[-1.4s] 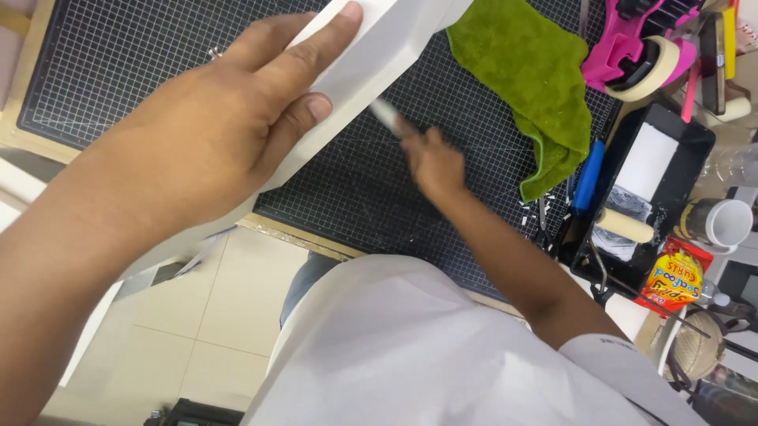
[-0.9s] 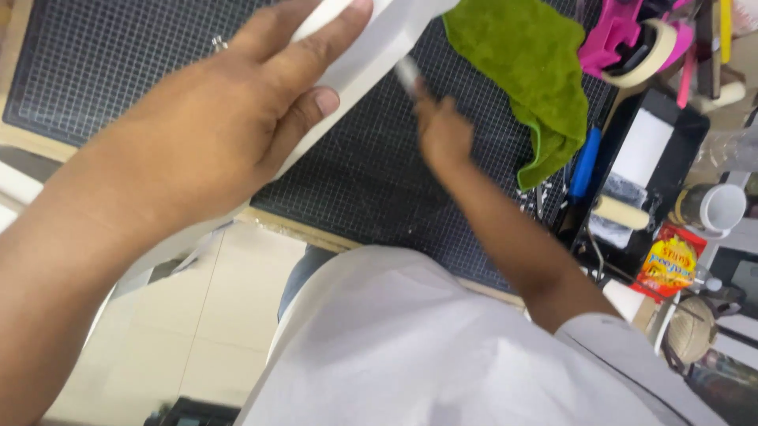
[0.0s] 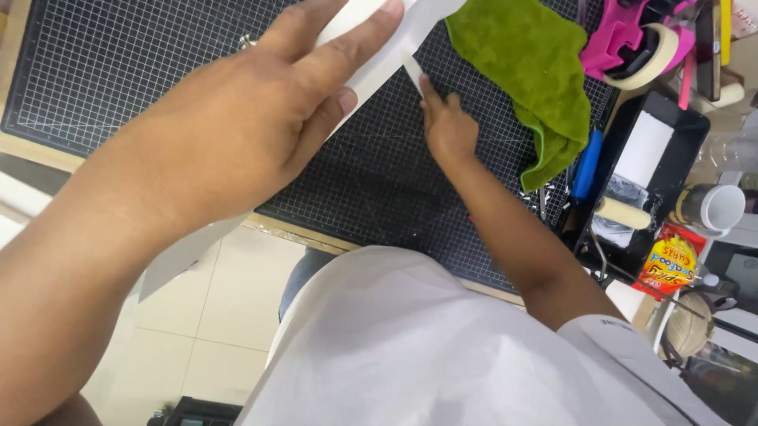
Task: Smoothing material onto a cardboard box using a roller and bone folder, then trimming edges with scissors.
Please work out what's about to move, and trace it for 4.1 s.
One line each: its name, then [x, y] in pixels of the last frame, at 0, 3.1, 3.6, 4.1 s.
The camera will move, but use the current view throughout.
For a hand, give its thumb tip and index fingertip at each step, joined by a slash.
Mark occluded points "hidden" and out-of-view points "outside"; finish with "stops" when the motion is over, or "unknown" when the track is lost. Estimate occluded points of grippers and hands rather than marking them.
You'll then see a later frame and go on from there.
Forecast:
white cardboard box tray with flaps: [355, 77] [224, 185] [264, 185] [305, 179]
white bone folder: [417, 76] [389, 135] [473, 86] [468, 68]
left hand: [347, 99]/[391, 9] [327, 75]/[314, 107] [359, 59]/[338, 75] [397, 40]/[390, 43]
right hand: [423, 104]/[424, 76] [394, 153]/[394, 127] [475, 118]/[480, 96] [471, 94]/[474, 75]

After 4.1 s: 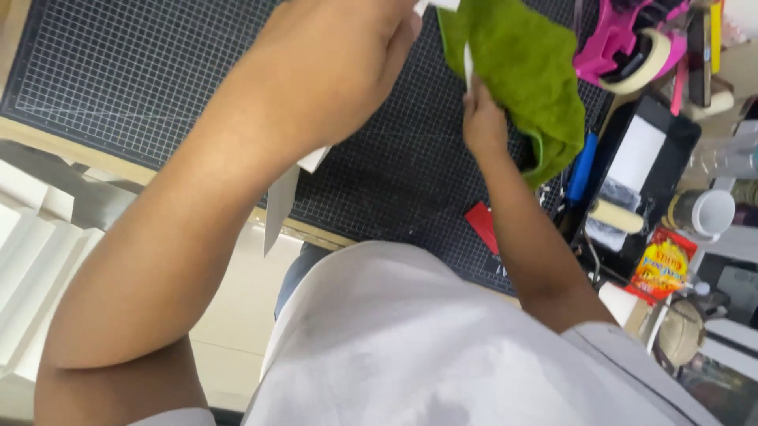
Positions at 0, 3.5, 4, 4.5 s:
white cardboard box tray with flaps: [308, 160] hidden hidden [339, 140]
white bone folder: [469, 71] [378, 124] [328, 174] [385, 109]
right hand: [471, 96]/[474, 78] [392, 143]/[384, 116] [350, 201]/[335, 174] [401, 132]/[392, 101]

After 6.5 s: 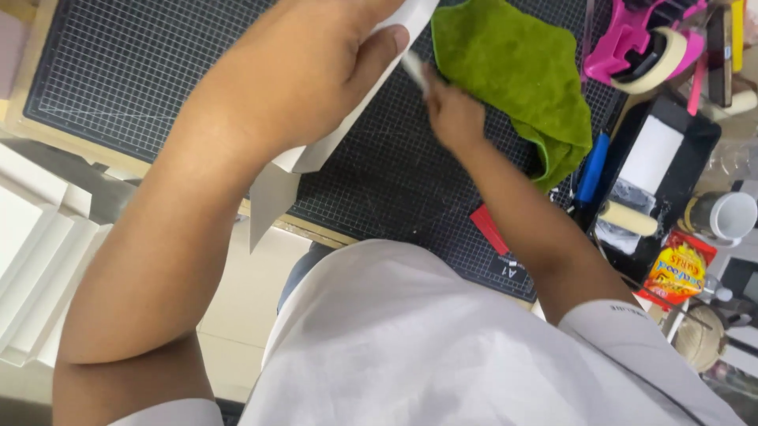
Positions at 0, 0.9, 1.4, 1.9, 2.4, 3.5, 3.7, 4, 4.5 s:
white cardboard box tray with flaps: [349, 118] [346, 116] [259, 71] [292, 80] [290, 80] [290, 84] stops
white bone folder: [416, 71] [440, 39] [393, 142] [423, 52] [428, 6] [416, 38] [430, 16] [427, 11] [419, 19]
left hand: [394, 40]/[408, 11] [379, 42]/[373, 29] outside [323, 143]/[316, 90] [322, 144]/[314, 89] [319, 147]/[314, 95] stops
right hand: [421, 102]/[419, 72] [445, 51]/[443, 37] [405, 155]/[395, 128] [445, 65]/[424, 43] [433, 29]/[433, 9] [413, 59]/[425, 22] [434, 49]/[438, 4] [445, 38]/[433, 3] [446, 58]/[427, 10]

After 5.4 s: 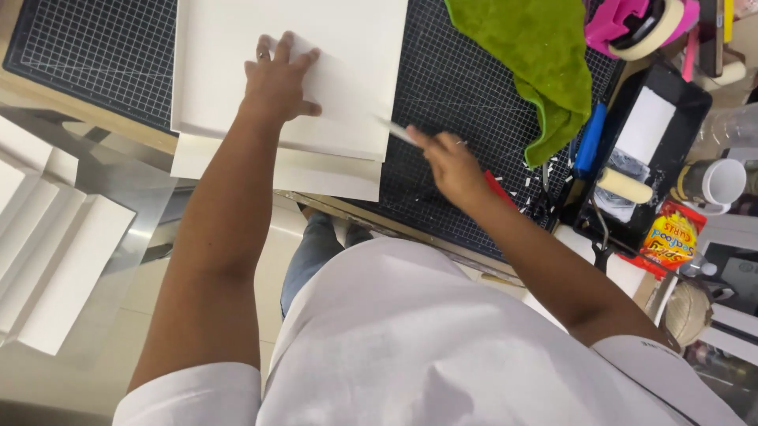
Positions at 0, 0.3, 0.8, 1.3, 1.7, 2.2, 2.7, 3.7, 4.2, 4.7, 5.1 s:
white cardboard box tray with flaps: [288, 53] [286, 55] [285, 96] [306, 114] [306, 114] [305, 116] [307, 114] [307, 122] stops
white bone folder: [403, 134] [417, 152] [475, 120] [434, 91] [445, 40] [435, 59] [441, 65] [446, 42] [436, 23] outside [520, 12]
left hand: [319, 111]/[315, 51] [326, 115]/[323, 80] [403, 137]/[413, 121] [419, 95]/[415, 82] [413, 106]/[414, 92] [411, 106]/[414, 91] [408, 101]/[414, 91] [419, 138]/[409, 107] [422, 139]/[411, 107] [422, 145]/[411, 110] [326, 195]/[322, 175]
right hand: [429, 159]/[410, 125] [434, 183]/[430, 154] [471, 148]/[479, 119] [435, 109]/[440, 80] [465, 75]/[460, 39] [456, 110]/[455, 62] [455, 97]/[450, 72] [443, 83]/[451, 54] [445, 61]/[445, 27] [477, 15]/outside [517, 44]/[531, 14]

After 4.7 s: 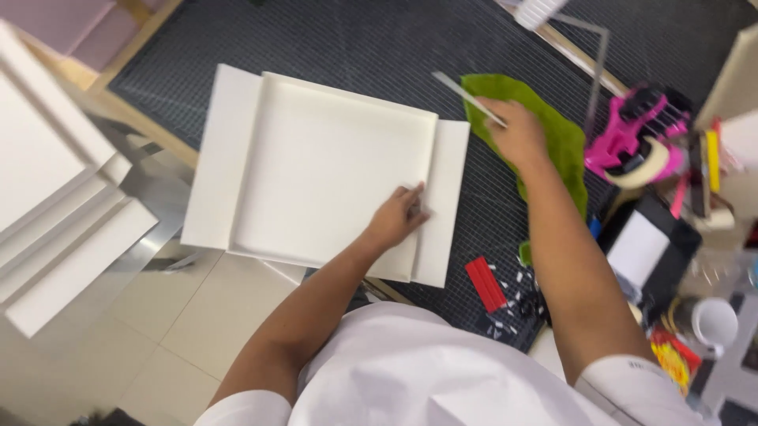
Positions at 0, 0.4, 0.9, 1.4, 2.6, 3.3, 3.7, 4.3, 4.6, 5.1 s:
white cardboard box tray with flaps: [334, 175] [331, 176] [327, 181] [292, 201] outside outside outside outside outside outside
white bone folder: [471, 101] [529, 126] stops
white cardboard box tray with flaps: [30, 148] [30, 148] [30, 148] [30, 148] [30, 148] outside outside outside outside outside
left hand: [427, 216]/[423, 184] [330, 240]/[332, 222] [291, 240]/[274, 250] [257, 262]/[255, 257] outside outside outside outside outside outside
right hand: [490, 122]/[478, 101] [523, 151]/[537, 130] [467, 148]/[477, 136] [476, 141]/[480, 134] outside outside outside [30, 212]/[7, 222] stops

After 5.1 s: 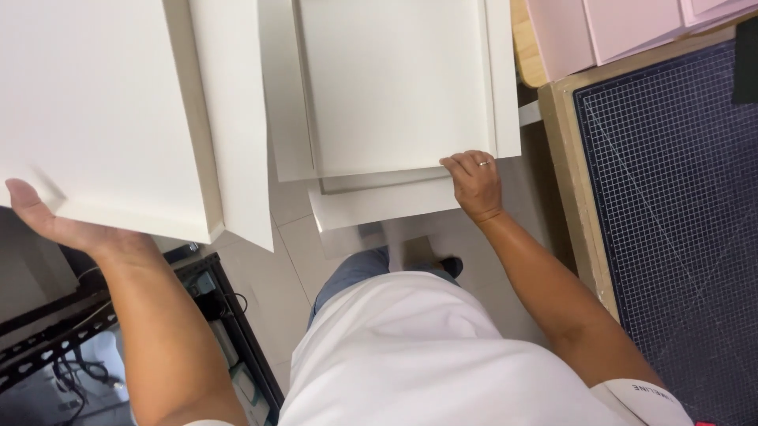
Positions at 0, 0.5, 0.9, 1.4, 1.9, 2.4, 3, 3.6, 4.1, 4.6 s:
white cardboard box tray with flaps: [89, 101] [166, 88] [257, 62] [409, 82] [406, 83] [445, 95] stops
white cardboard box tray with flaps: [397, 80] [423, 87] [456, 119] [482, 99] [511, 78] [511, 78] [511, 78] [511, 78] hidden hidden
left hand: [17, 184]/[39, 126] [75, 137]/[113, 100] [150, 67]/[183, 41] [333, 44]/[328, 44] [344, 44]/[311, 30] outside unknown
right hand: [462, 163]/[444, 162] [462, 165]/[443, 161] [454, 165]/[445, 154] [516, 220]/[517, 217] [547, 249]/[552, 235] [603, 226]/[589, 231] [570, 288]/[600, 278] [579, 363]/[604, 358] outside outside

